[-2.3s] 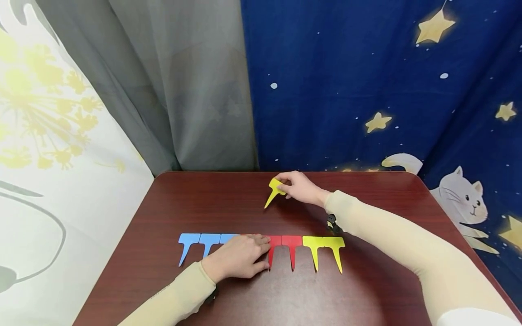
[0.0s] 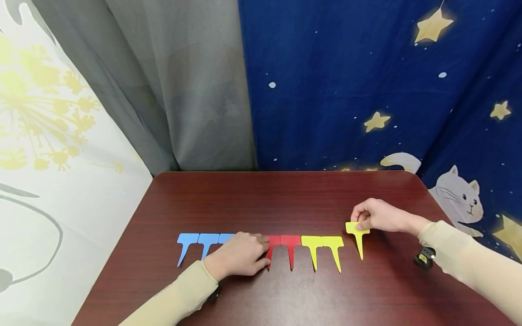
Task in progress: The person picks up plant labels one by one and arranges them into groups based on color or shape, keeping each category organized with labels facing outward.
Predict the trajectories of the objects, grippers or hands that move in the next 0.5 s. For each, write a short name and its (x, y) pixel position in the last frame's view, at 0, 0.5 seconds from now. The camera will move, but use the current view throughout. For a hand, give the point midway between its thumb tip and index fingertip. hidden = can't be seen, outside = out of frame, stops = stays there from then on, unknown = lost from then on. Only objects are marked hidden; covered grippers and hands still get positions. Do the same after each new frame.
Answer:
yellow T-shaped plant label: (358, 234) (355, 244)

